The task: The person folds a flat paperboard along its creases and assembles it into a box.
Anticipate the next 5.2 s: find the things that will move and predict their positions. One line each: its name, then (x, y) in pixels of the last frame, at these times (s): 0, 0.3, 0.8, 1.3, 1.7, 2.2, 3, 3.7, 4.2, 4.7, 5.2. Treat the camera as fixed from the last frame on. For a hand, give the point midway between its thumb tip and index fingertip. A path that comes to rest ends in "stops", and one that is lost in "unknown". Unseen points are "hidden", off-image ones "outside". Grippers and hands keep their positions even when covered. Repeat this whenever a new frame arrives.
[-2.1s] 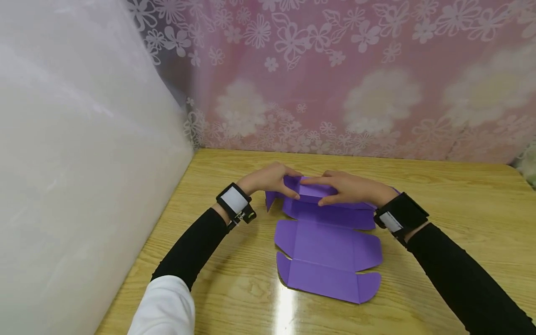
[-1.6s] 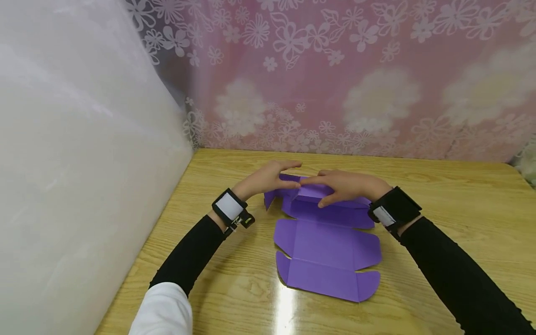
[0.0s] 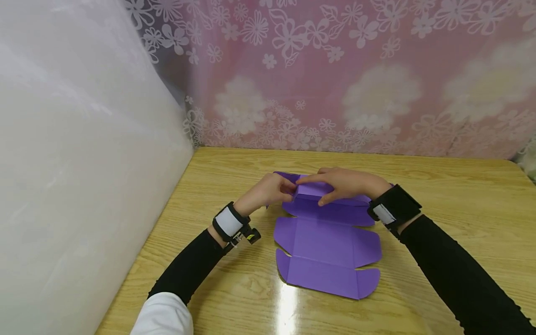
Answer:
left hand: (298, 194) (302, 195) (303, 194) (298, 197) (288, 201) (297, 197) (301, 200) (301, 201) (298, 193) (279, 182) (288, 204)

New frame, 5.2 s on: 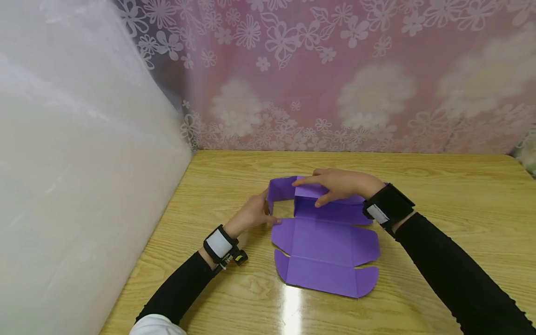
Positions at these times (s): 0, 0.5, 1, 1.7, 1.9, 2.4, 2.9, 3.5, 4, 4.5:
left hand: (285, 204) (284, 208) (284, 209) (286, 212) (286, 213) (291, 212) (297, 206) (300, 208) stops

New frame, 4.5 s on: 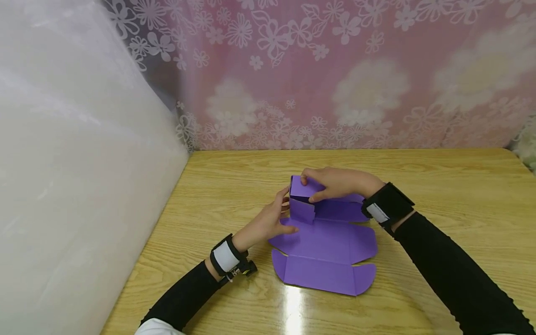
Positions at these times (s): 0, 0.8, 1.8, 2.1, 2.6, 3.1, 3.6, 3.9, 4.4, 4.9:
left hand: (299, 207) (301, 199) (301, 198) (300, 197) (296, 197) (298, 195) (299, 193) (302, 186) (316, 188) (316, 187)
right hand: (311, 194) (310, 193) (310, 192) (310, 192) (310, 193) (311, 193) (310, 193) (311, 193) (314, 192) (332, 190)

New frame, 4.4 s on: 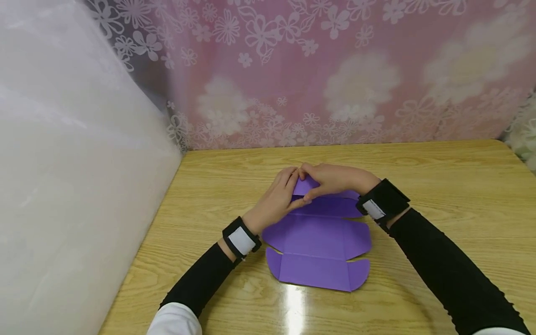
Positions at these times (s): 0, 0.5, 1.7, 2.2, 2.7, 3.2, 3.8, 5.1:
left hand: (309, 185) (308, 185) (307, 184) (321, 184) (343, 189) (348, 191) stops
right hand: (306, 190) (325, 187) (342, 186) (344, 187) (345, 187) (345, 186) (355, 185) (357, 200)

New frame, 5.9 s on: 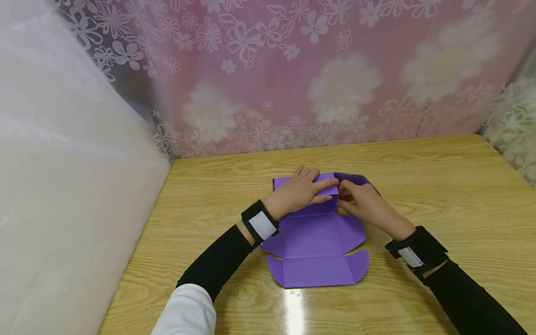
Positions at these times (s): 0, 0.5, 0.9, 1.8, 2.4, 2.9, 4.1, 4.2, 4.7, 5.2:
right hand: (341, 200) (340, 201) (343, 202) (373, 216) (364, 219) (365, 223) (361, 222) (361, 221) (358, 221) (355, 225)

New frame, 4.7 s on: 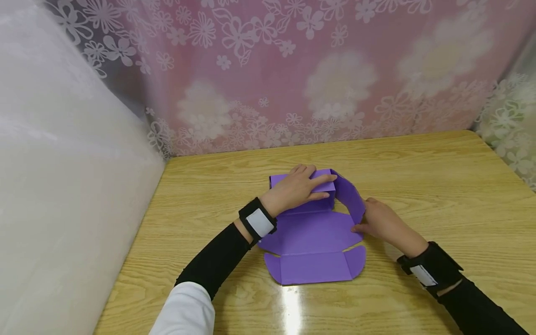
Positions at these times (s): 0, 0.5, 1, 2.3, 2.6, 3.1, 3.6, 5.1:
left hand: (335, 187) (337, 185) (336, 187) (332, 189) (329, 190) (323, 190) (324, 188) (326, 188)
right hand: (355, 217) (352, 221) (346, 228) (334, 219) (334, 211) (333, 203) stops

